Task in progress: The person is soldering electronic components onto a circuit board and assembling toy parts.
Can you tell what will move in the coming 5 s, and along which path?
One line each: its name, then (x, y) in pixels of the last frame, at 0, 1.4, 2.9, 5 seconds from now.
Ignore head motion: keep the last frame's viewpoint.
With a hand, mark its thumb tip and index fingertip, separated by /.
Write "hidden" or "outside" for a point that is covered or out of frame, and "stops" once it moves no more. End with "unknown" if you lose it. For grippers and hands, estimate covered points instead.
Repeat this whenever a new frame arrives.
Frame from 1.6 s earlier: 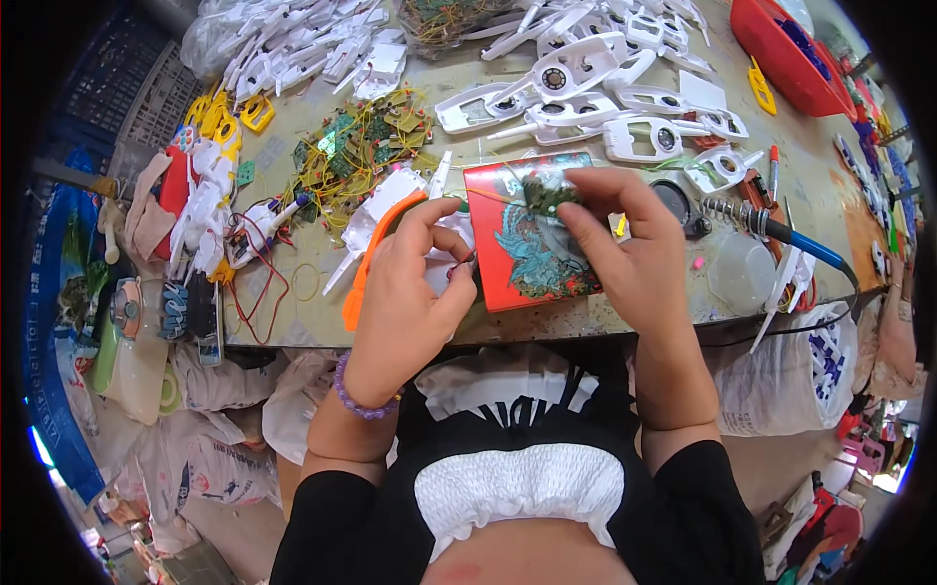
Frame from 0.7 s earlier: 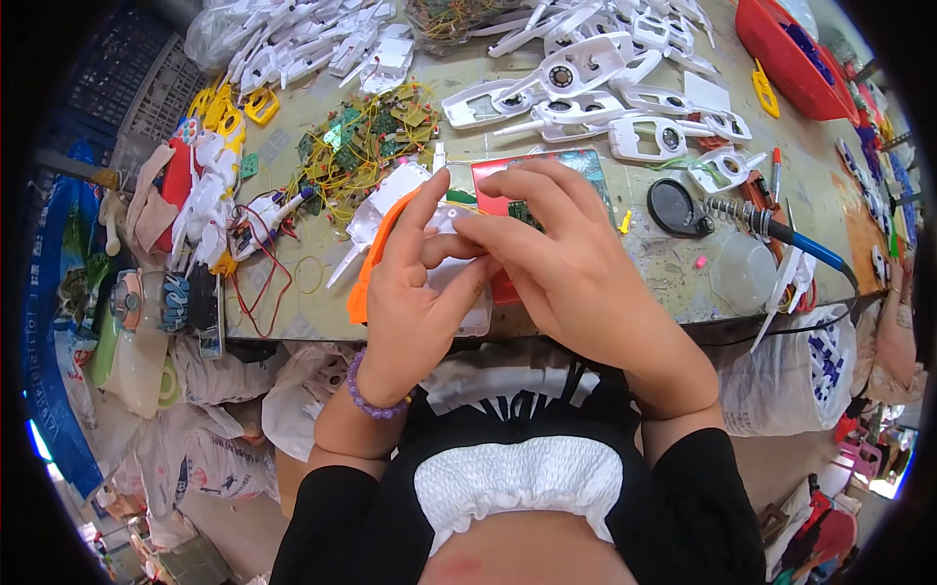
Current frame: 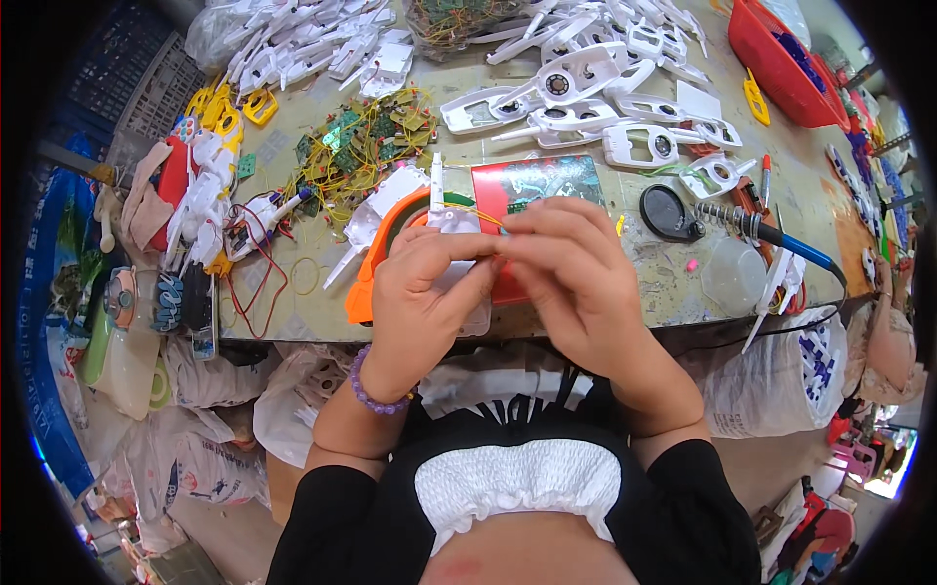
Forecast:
green circuit board with yellow wires: hidden (536, 223) (514, 256) (507, 259)
blue-handled soldering iron: (764, 231) (764, 231) (764, 231) (596, 331)
left hand: (492, 265)/(493, 248) (480, 264)/(485, 244) (491, 295)/(495, 280) (486, 295)/(496, 284)
right hand: (523, 264)/(514, 239) (544, 240)/(560, 209) (775, 290)/(782, 269) (712, 449)/(696, 384)

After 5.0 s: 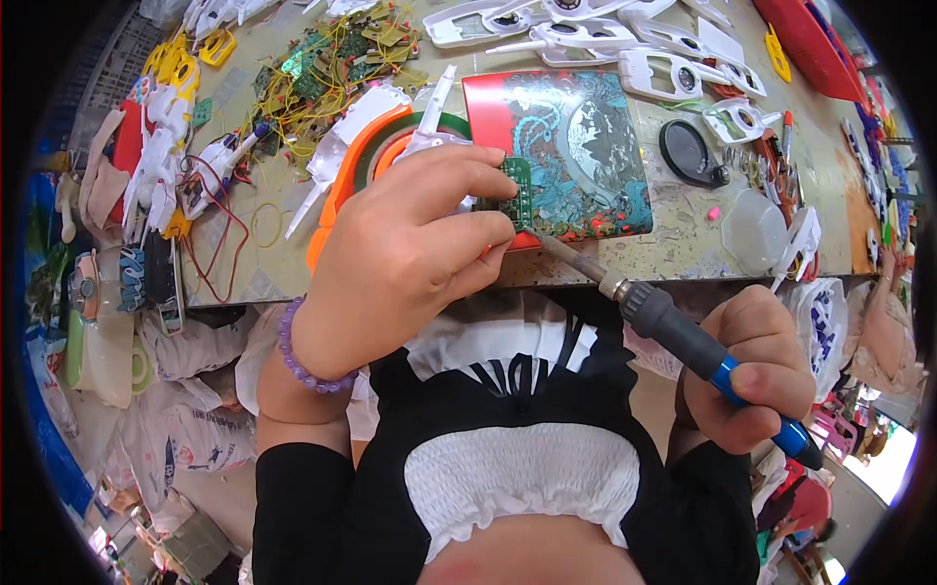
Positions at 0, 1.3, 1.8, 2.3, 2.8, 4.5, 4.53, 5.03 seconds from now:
blue-handled soldering iron: (674, 329) (564, 101) (566, 94) (567, 96) hidden (687, 263) (688, 261) (777, 250)
left hand: (481, 239)/(494, 227) (450, 243)/(454, 225) (476, 230)/(483, 218) (486, 236)/(494, 222) (485, 231)/(487, 219) (479, 231)/(488, 220) (478, 231)/(488, 220) (491, 231)/(495, 217)
right hand: (755, 456)/(744, 374) (536, 191)/(541, 147) (537, 183)/(544, 139) (534, 183)/(542, 140) unknown

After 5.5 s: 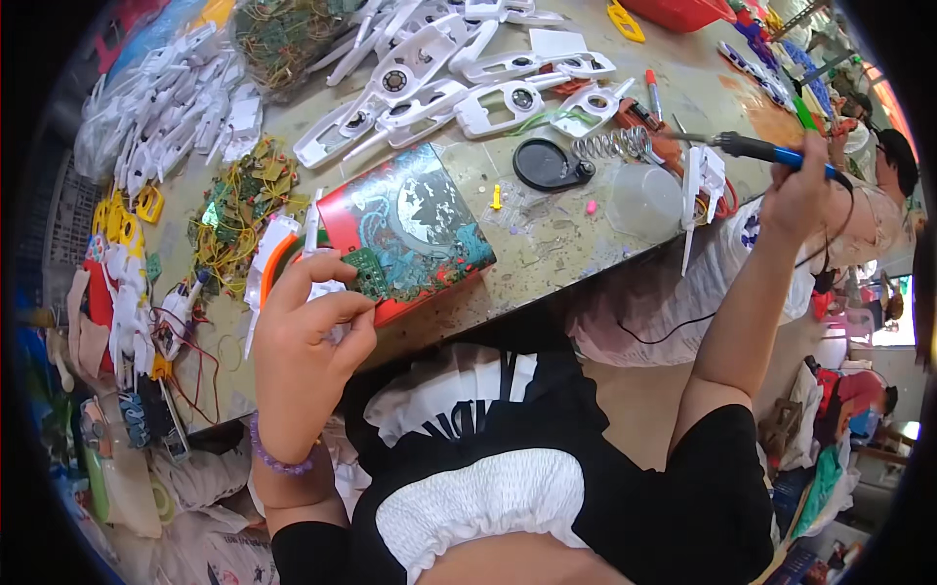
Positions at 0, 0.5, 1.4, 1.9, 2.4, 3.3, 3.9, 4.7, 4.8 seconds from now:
green circuit board with yellow wires: (366, 273) (359, 277) (262, 317) (264, 310) hidden hidden hidden hidden hidden
blue-handled soldering iron: (750, 148) (656, 142) (638, 141) stops
white toy front shell with speaker: (407, 67) (407, 67) (407, 67) (407, 67) (407, 67) (384, 200) (382, 218) (374, 225) (375, 226)
left hand: (358, 315)/(358, 303) (341, 263)/(320, 258) (277, 349)/(223, 298) (272, 339)/(221, 292) (299, 287)/(281, 258) (310, 320)/(297, 300) (373, 287)/(371, 275) (385, 270)/(382, 253) (385, 270)/(382, 254)
right hand: (812, 132)/(797, 143) (686, 139)/(688, 131) (334, 302)/(313, 208) (316, 270)/(306, 258) (288, 269)/(275, 245) (458, 290)/(412, 268) (472, 301)/(431, 272) (492, 259)/(474, 220) (493, 253)/(489, 206)

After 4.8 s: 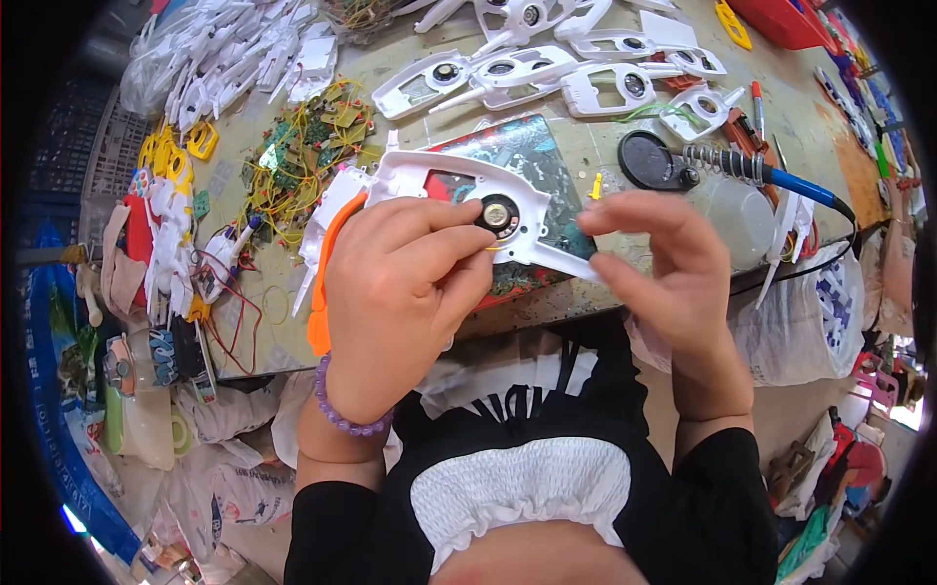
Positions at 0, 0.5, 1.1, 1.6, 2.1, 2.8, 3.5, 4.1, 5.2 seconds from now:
blue-handled soldering iron: (761, 171) (761, 171) (761, 171) (761, 171) (854, 236) (634, 315) (727, 288) (642, 188) (652, 351)
left hand: (474, 253)/(474, 235) (474, 253)/(472, 234) (475, 251)/(473, 232) (474, 248)/(469, 232) (480, 242)/(474, 231) (483, 245)/(475, 236) (487, 240)/(482, 234) (408, 284)/(421, 255) (473, 261)/(467, 253)
right hand: (598, 257)/(606, 205) (625, 226)/(655, 173) (642, 252)/(676, 216) (815, 197)/(792, 184) (891, 278)/(873, 281) (767, 431)/(739, 342) (796, 408)/(780, 326) (672, 306)/(688, 225) (771, 458)/(746, 384)

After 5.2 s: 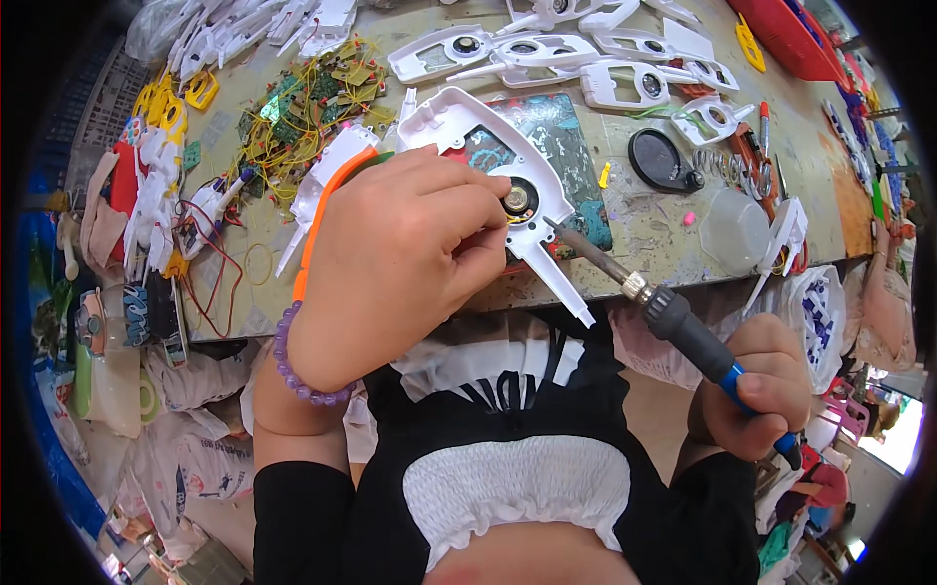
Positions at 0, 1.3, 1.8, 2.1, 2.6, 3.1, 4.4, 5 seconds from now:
blue-handled soldering iron: (681, 329) (704, 339) (755, 286) (750, 274) (729, 269) (832, 259) (763, 180) (763, 180)
white toy back shell with red wire: (408, 105) (408, 105) (408, 105) (408, 105) (408, 105) (401, 237) (320, 394) hidden
white toy front shell with speaker: (495, 168) (498, 172) (495, 164) (489, 181) (390, 219) (362, 221) (312, 401) hidden
left hand: (486, 230)/(482, 220) (484, 228)/(479, 225) (509, 268)/(531, 224) (471, 291)/(474, 260) (327, 126)/(345, 109) (386, 115)/(392, 99) (332, 379)/(320, 375) (232, 100)/(230, 87)
right hand: (770, 451)/(750, 377) (768, 465)/(757, 398) (814, 389)/(794, 348) (811, 367)/(789, 336) (798, 355)/(775, 322) (867, 318)/(852, 301) (679, 292)/(676, 273) (618, 278)/(618, 272)

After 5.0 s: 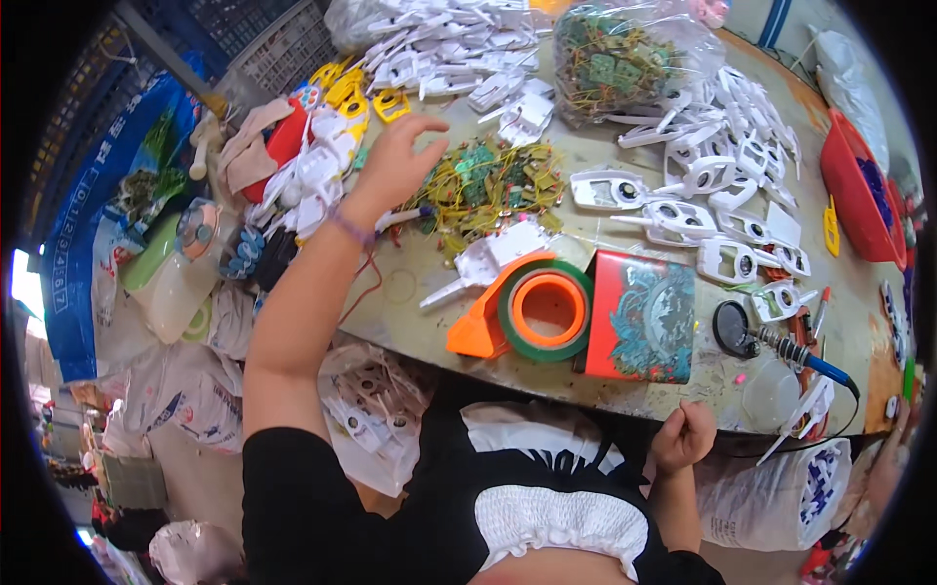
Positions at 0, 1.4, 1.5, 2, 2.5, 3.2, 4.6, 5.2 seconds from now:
white toy back shell with red wire: hidden (567, 294) (563, 314) stops
green circuit board with yellow wires: hidden hidden hidden (485, 157) (551, 243) (720, 303) (632, 321) (625, 313)
left hand: (440, 142)/(439, 128) (559, 330)/(555, 316) (542, 274)/(533, 249) (485, 177)/(471, 175) (520, 275)/(536, 272) (554, 392)/(568, 359) (536, 280)/(567, 278) (562, 337)/(569, 328)
right hand: (674, 409)/(677, 404) (666, 397)/(673, 391) (666, 398)/(673, 391) (662, 396)/(669, 390) (652, 412)/(665, 400) (719, 323)/(731, 304) (649, 316)/(646, 299) (643, 332)/(652, 317)

